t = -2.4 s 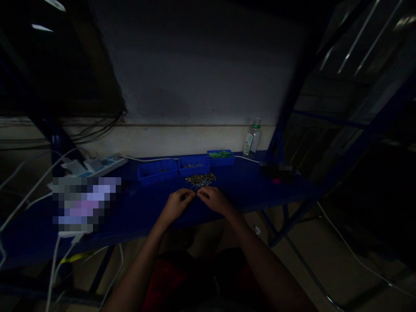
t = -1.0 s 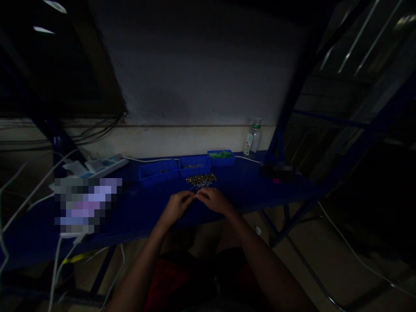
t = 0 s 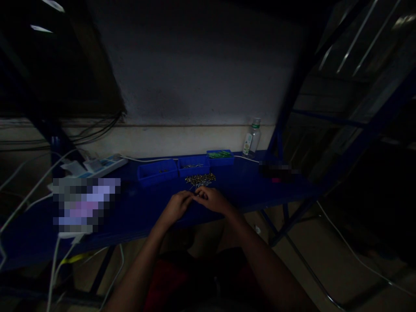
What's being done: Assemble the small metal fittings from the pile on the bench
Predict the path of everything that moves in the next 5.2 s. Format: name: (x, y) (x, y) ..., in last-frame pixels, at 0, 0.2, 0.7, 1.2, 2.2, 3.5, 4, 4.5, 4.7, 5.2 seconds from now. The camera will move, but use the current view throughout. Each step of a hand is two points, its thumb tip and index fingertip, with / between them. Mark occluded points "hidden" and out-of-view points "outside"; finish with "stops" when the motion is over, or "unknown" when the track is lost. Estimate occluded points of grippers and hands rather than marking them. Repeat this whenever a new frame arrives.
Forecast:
left hand: (195, 197)/(197, 201) (195, 197)/(197, 201) (195, 196)/(197, 198) (196, 196)/(199, 199) (195, 197)/(198, 198) (193, 195)/(196, 195) (195, 196)/(197, 196) (164, 167)/(161, 166) (177, 178)/(176, 176) (194, 194)/(196, 190)
right hand: (197, 199)/(196, 196) (198, 198)/(197, 198) (198, 197)/(197, 195) (197, 197)/(196, 194) (196, 200)/(196, 199) (197, 196)/(196, 195) (199, 194)/(196, 191) (201, 193)/(198, 190) stops

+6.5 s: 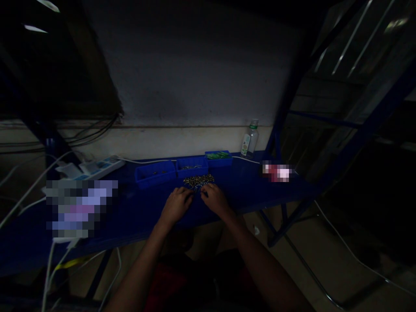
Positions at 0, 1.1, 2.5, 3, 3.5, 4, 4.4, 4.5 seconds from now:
right hand: (204, 193)/(202, 192) (200, 193)/(198, 193) (199, 193)/(197, 194) (199, 193)/(197, 195) (200, 191)/(198, 192) (197, 197)/(196, 196) stops

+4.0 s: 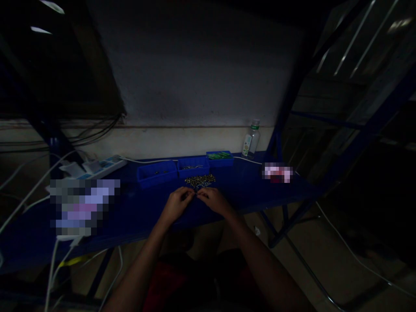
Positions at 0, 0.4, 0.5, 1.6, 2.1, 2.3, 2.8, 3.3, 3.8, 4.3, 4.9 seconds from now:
thin metal pin fitting: (196, 193) (196, 194) (195, 195) (196, 193) (197, 196) (197, 195) (197, 193) (198, 196) (196, 190) (188, 170) hidden
left hand: (194, 194)/(196, 194) (195, 196)/(196, 195) (193, 195)/(193, 194) (194, 194)/(196, 192) (197, 197)/(199, 196) (197, 197)/(199, 196) (195, 196)/(196, 196) (198, 198)/(200, 197) (194, 194)/(195, 192) (190, 175)/(189, 176) (196, 195)/(197, 192)
right hand: (198, 196)/(197, 196) (197, 197)/(196, 197) (197, 197)/(196, 196) (198, 196)/(197, 196) (197, 198)/(199, 200) (197, 199)/(198, 200) (201, 191)/(199, 192) (199, 198)/(199, 200) (201, 192)/(199, 193) (205, 189)/(203, 189) (208, 190)/(208, 188)

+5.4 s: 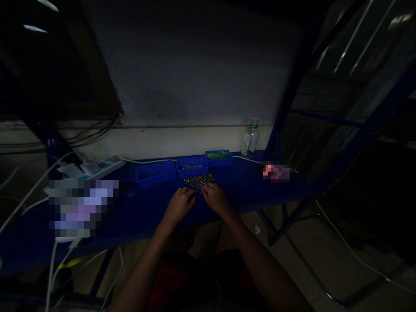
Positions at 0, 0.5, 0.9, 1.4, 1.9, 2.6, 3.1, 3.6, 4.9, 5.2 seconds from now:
thin metal pin fitting: hidden (197, 193) (197, 193) (196, 194) (194, 192) (196, 192) (196, 194) (196, 191) (197, 194) (200, 174)
right hand: (204, 190)/(202, 193) (199, 194)/(197, 196) (199, 194)/(198, 194) (196, 197)/(196, 198) (198, 194)/(197, 197) (200, 192)/(198, 194) (199, 195)/(198, 197) (200, 193)/(198, 194) (201, 193)/(199, 194) (204, 174)/(202, 175)

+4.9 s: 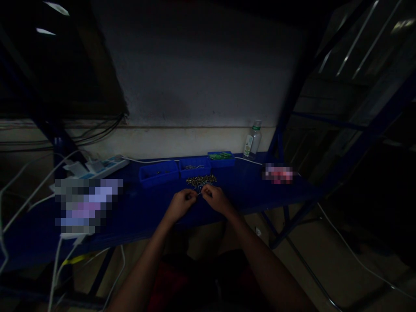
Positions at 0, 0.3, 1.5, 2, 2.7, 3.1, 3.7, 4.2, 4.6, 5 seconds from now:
thin metal pin fitting: (200, 194) (202, 174) hidden hidden hidden hidden hidden hidden hidden hidden
right hand: (204, 193)/(201, 194) (206, 174)/(205, 176) (208, 188)/(207, 185) (209, 186)/(209, 187) (209, 185)/(208, 186) (204, 191)/(202, 192) (202, 196)/(201, 195) stops

